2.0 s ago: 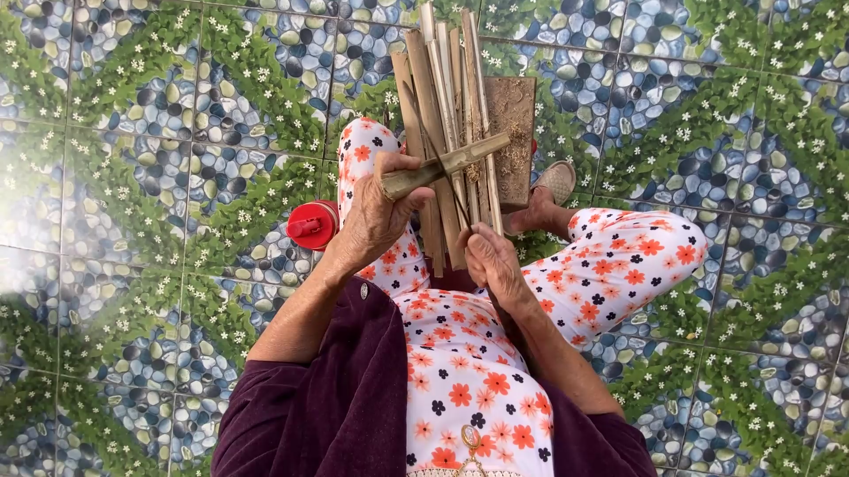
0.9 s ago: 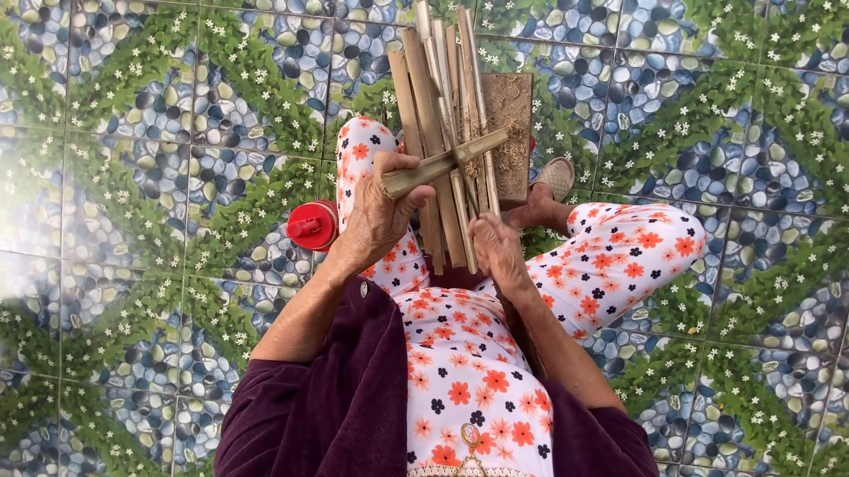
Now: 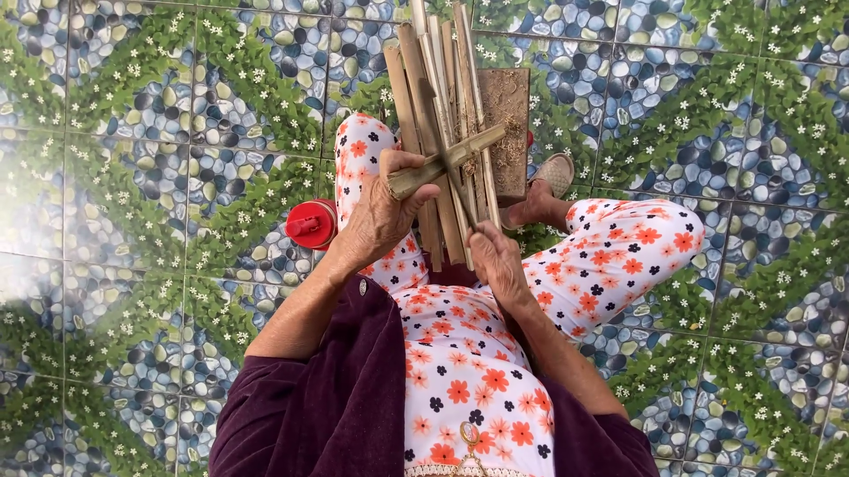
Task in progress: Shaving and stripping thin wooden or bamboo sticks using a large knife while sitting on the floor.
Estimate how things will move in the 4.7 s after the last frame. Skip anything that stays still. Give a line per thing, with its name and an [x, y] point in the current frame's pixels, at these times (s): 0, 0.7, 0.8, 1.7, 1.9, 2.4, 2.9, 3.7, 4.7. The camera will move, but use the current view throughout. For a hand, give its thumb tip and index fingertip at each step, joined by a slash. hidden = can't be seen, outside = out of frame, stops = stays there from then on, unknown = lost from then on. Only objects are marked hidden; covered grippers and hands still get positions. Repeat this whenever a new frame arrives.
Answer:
long-handled hooked knife: [488, 252] [497, 249] [494, 249] [553, 226] [555, 221] [558, 224] [550, 231] [529, 238] [527, 237]
wide split bamboo piece: [448, 159] [441, 156] [442, 156] [448, 142] [367, 137] [460, 96] [507, 118] [499, 122] [499, 122]
left hand: [432, 188]/[416, 163] [432, 174]/[428, 154] [437, 173]/[431, 159] [392, 162]/[407, 149] [280, 128]/[314, 123] [454, 42]/[453, 72] [512, 38]/[509, 59] [460, 140]/[463, 139] [468, 163]/[469, 137]
right hand: [473, 234]/[466, 249] [484, 220]/[477, 238] [482, 224]/[474, 240] [559, 186]/[545, 199] [563, 182]/[545, 194] [554, 195]/[547, 197] [543, 198]/[536, 196] [522, 201]/[511, 199] [521, 204]/[510, 202]

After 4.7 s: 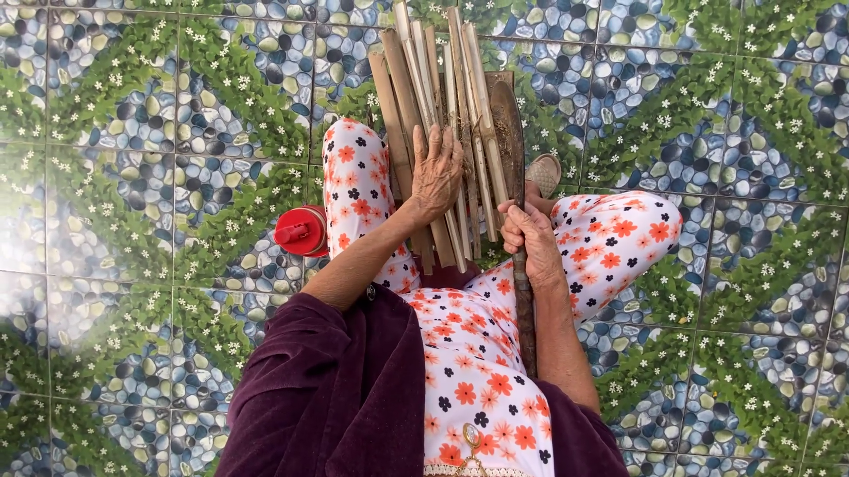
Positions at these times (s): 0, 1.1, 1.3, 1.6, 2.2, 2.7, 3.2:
left hand: [458, 168]/[458, 142] [437, 106]/[435, 88] [449, 82]/[425, 60] [437, 60]/[417, 16] [432, 50]/[408, 20] [427, 54]/[424, 41] [417, 38]/[423, 43]

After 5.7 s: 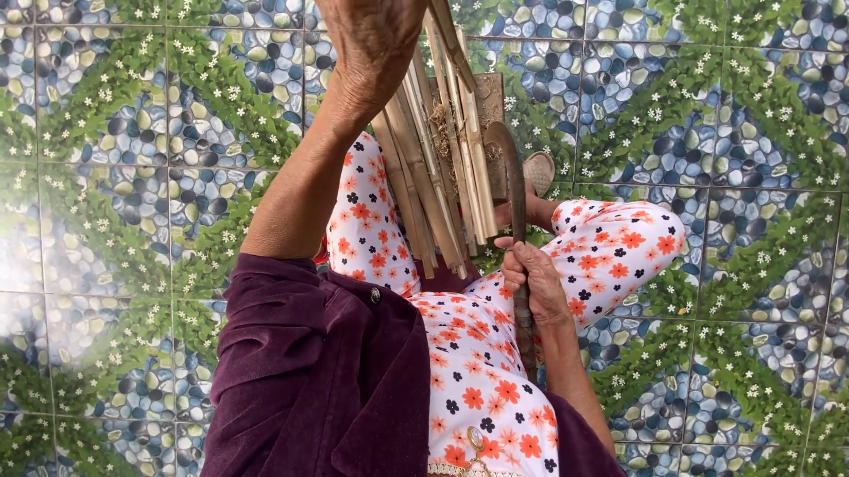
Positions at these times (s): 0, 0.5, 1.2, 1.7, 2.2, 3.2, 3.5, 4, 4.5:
long-handled hooked knife: [520, 272] [508, 273] [529, 256] [517, 246] [507, 248] [529, 248] [514, 241] [473, 241] [472, 241]
wide split bamboo piece: [475, 143] [475, 143] [475, 143] [446, 137] [445, 143] [434, 144] stops
narrow split bamboo strip: hidden hidden [336, 73] [329, 158] [348, 154] [375, 50] [403, 97] [399, 120] [397, 120]
right hand: [516, 244]/[497, 241] [506, 245]/[484, 246] [527, 228]/[508, 224] [514, 216]/[496, 215] [503, 214]/[484, 213] [534, 219]/[510, 222] [516, 210]/[494, 213] [461, 203]/[445, 208] [458, 205]/[444, 211]

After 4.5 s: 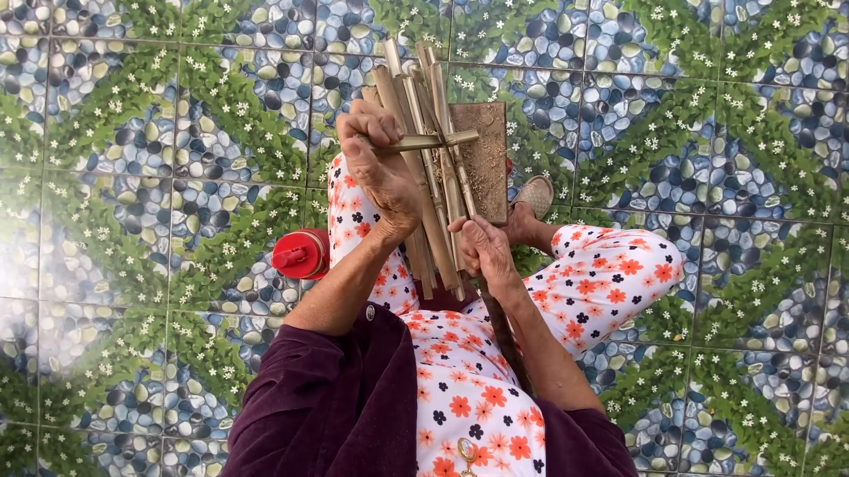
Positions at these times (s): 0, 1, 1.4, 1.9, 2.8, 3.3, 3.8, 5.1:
long-handled hooked knife: [478, 260] [478, 265] [479, 262] [483, 257] [540, 238] [558, 225] [529, 219] [520, 249]
narrow split bamboo strip: [414, 142] [417, 144] [415, 146] [419, 139] [384, 157] [450, 177] [477, 187] [436, 172]
left hand: [336, 144]/[373, 146] [340, 149]/[378, 147] [339, 158]/[381, 149] [368, 121]/[392, 139] [199, 183]/[255, 203] [289, 180]/[309, 191] [423, 230]/[419, 242] [426, 207]/[435, 208]
right hand: [466, 223]/[450, 230] [469, 233]/[452, 238] [472, 230]/[455, 237] [472, 223]/[458, 231] [550, 193]/[520, 195] [602, 164]/[555, 175] [554, 162]/[518, 188] [483, 222]/[478, 189]

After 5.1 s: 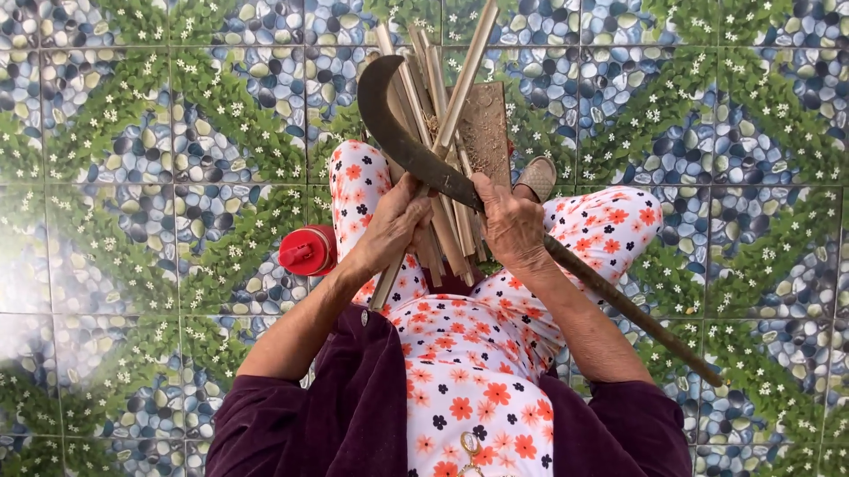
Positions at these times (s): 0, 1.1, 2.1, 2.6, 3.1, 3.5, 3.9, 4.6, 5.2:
long-handled hooked knife: [524, 231] [544, 217] [584, 186] [592, 178] [595, 172] [605, 158] [546, 205] [582, 163] [574, 171]
narrow split bamboo strip: [435, 156] [457, 153] [463, 182] [468, 192] [469, 191] [440, 152] [437, 166] [451, 194] [451, 200]
left hand: [427, 193]/[436, 193] [443, 197]/[457, 190] [448, 219]/[461, 214] [452, 229]/[465, 221] [450, 229]/[464, 224] [428, 191]/[447, 185] [430, 199]/[444, 204] [434, 231]/[452, 222] [437, 229]/[455, 220]
right hand: [486, 206]/[478, 173] [511, 181]/[506, 162] [544, 142]/[541, 134] [551, 134]/[552, 126] [565, 118]/[566, 115] [596, 107]/[579, 101] [489, 168]/[492, 145] [543, 115]/[545, 103] [528, 131]/[530, 116]

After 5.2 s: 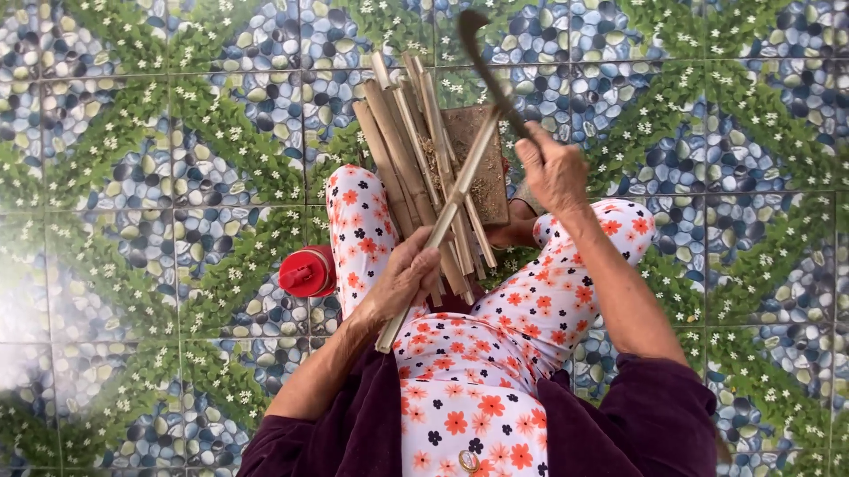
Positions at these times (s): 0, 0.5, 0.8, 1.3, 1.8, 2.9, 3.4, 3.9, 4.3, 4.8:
long-handled hooked knife: [564, 186] [570, 182] [558, 213] [549, 215] [581, 171] [548, 219] [551, 217] [579, 176] [544, 243] [550, 223]
narrow split bamboo strip: [444, 219] [443, 219] [444, 202] [449, 178] [445, 210] [442, 201] [442, 192] [438, 210] [444, 187] [448, 183]
left hand: [432, 248]/[449, 238] [431, 250]/[448, 238] [433, 237]/[450, 227] [431, 213]/[443, 195] [420, 248]/[437, 228] [424, 231]/[441, 211] [438, 226]/[444, 222] [421, 254]/[435, 245] [433, 221]/[443, 240] [430, 228]/[444, 214]
right hand: [517, 148]/[519, 134] [528, 143]/[528, 128] [504, 173]/[508, 151] [499, 183]/[504, 153] [549, 125]/[546, 113] [495, 187]/[496, 164] [503, 187]/[505, 162] [539, 134]/[541, 121] [475, 223]/[473, 195] [497, 192]/[496, 169]

